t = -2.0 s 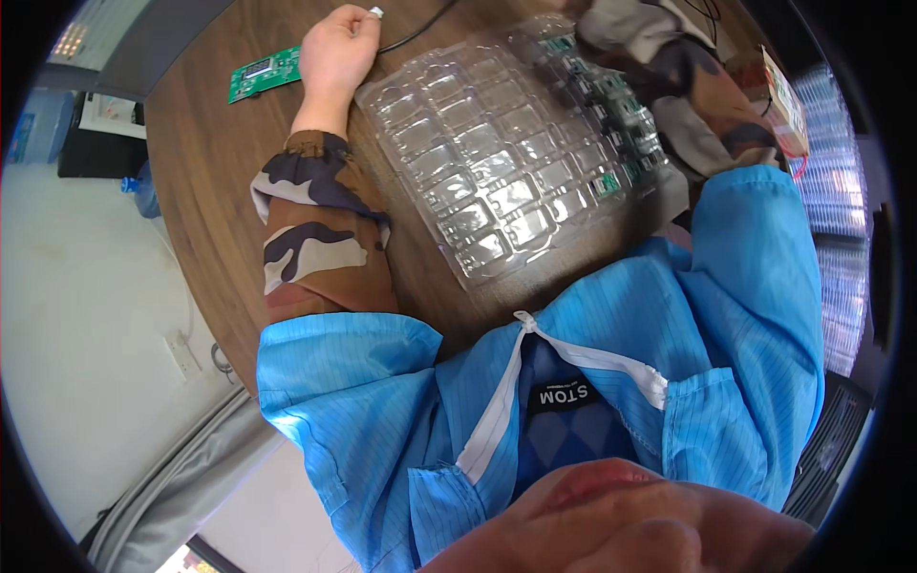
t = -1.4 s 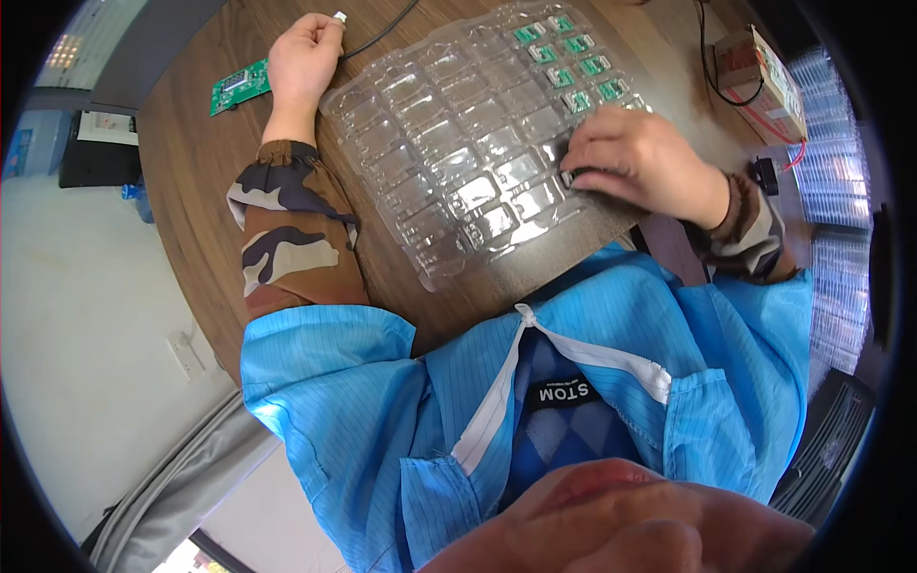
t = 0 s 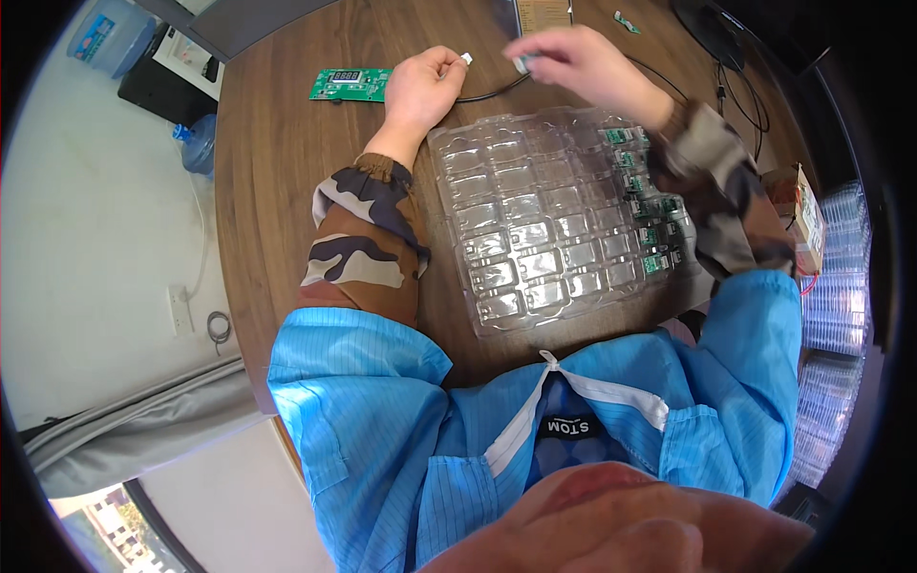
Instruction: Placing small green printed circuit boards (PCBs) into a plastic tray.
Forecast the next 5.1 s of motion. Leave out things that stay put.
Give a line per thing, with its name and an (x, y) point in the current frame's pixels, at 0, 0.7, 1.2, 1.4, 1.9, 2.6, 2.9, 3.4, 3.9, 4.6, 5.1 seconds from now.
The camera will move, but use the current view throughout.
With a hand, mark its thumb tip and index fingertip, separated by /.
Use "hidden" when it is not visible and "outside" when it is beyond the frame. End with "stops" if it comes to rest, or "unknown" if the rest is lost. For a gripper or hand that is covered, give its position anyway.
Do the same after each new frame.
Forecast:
small green PCB: (524, 62) (471, 51) (461, 48) (480, 53) (465, 53) (472, 57) (472, 55) (474, 56) (473, 55) (465, 65) (466, 72)
right hand: (539, 70)/(518, 59) (476, 56)/(473, 57) (467, 56)/(466, 46) (488, 69)/(486, 49) (776, 287)/(781, 271) (768, 288)/(768, 287) (770, 287)/(772, 281) (771, 292)/(771, 285) (769, 292)/(771, 281) (733, 152)/(735, 144) outside

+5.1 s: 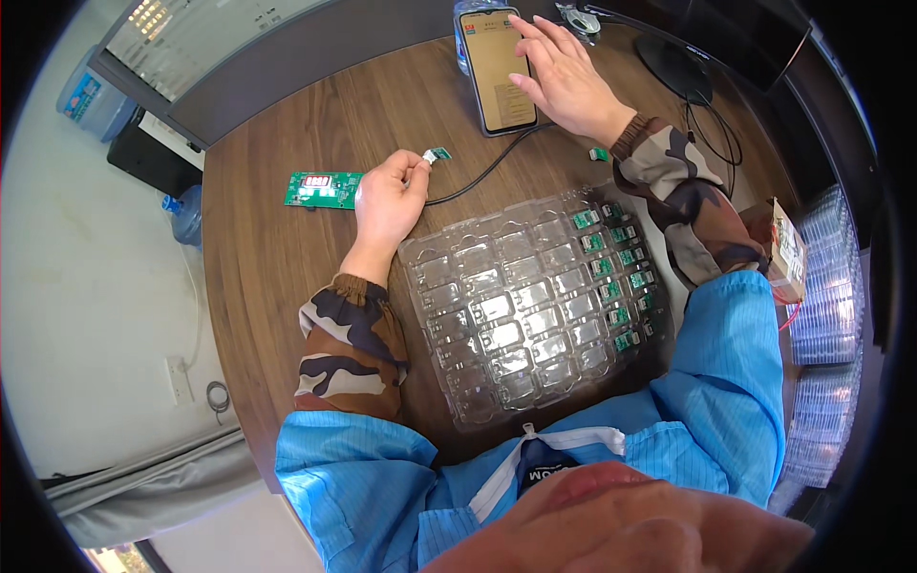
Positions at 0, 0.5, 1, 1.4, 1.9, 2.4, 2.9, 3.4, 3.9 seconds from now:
small green PCB: (440, 153) (436, 150) (434, 150) (409, 150) (382, 148) (378, 156) (400, 155) (430, 150) (435, 152)
small green PCB: (598, 153) (598, 153) (602, 144) (749, 219) (845, 309) (849, 283) hidden hidden hidden
white test cable connector: (428, 158) (425, 153) (425, 155) (400, 154) (375, 154) (372, 163) (392, 160) (421, 153) (425, 155)
left hand: (419, 169)/(420, 176) (419, 169)/(420, 176) (420, 165)/(420, 166) (398, 160)/(400, 168) (371, 158)/(374, 164) (368, 163)/(370, 173) (386, 165)/(389, 170) (411, 164)/(418, 168) (414, 162)/(415, 169)
right hand: (523, 70)/(528, 51) (607, 109)/(603, 103) (602, 159)/(595, 153) (706, 257)/(707, 249) (839, 313)/(842, 307) (845, 284)/(845, 281) (860, 291)/(863, 286) (680, 235)/(677, 227) (648, 215)/(642, 210)

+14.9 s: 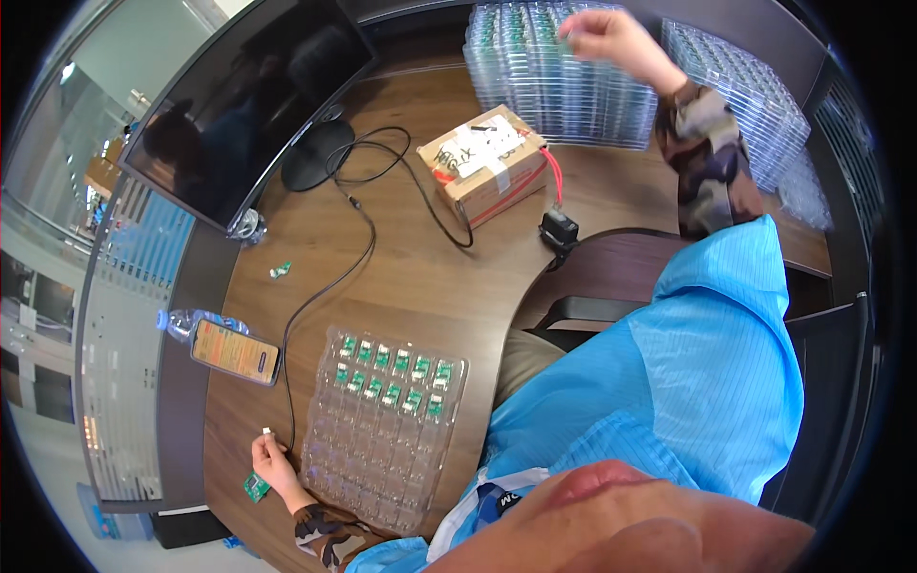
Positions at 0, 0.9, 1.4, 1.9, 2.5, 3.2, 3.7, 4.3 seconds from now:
small green PCB: (342, 375) (342, 375) (343, 371) (337, 364) (257, 405) (257, 412) (255, 408) (263, 412)
white test cable connector: (266, 431) (267, 429) (275, 416) (274, 414) (262, 409) (260, 415) (258, 412) (265, 418)
left hand: (266, 437)/(273, 437) (268, 433)/(274, 433) (277, 424)/(283, 422) (277, 422)/(284, 422) (269, 419)/(277, 418) (266, 424)/(274, 421) stops
right hand: (568, 50)/(557, 42) (590, 29)/(590, 18) (364, 346)/(347, 354) (344, 343)/(337, 349) (259, 402)/(258, 400) (263, 409)/(259, 406) (266, 401)/(254, 394) (561, 199)/(545, 184)

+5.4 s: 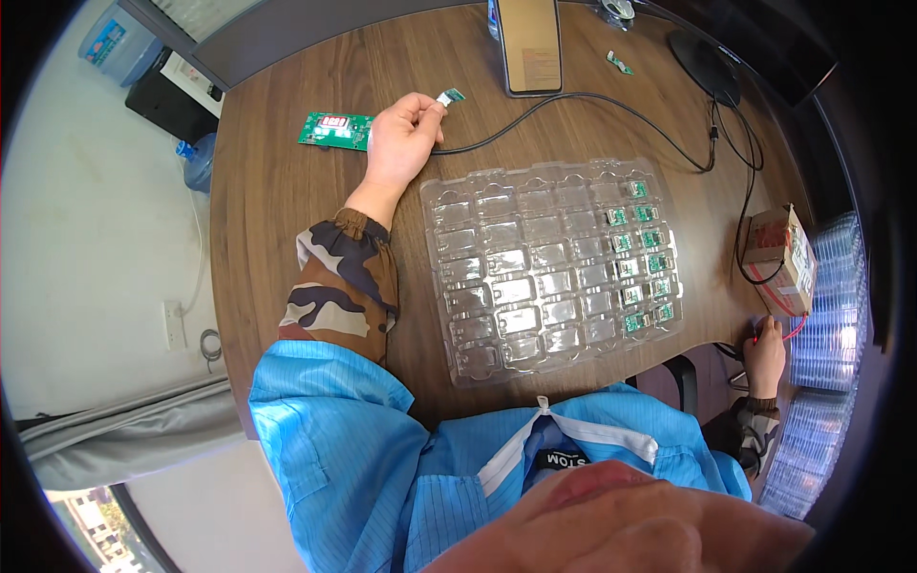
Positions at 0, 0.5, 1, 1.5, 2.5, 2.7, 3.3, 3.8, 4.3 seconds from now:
clear plastic compartment tray: (552, 269) (552, 269) (552, 269) (552, 269) (552, 269) (552, 269) (552, 269) (558, 267) (539, 242)
right hand: (758, 345)/(762, 329) (760, 341)/(761, 329) (756, 340)/(759, 324) (759, 336)/(764, 322) (555, 42)/(563, 19) (613, 113)/(611, 94) (683, 211)/(683, 205) (659, 318)/(665, 220) (629, 321)/(642, 209)

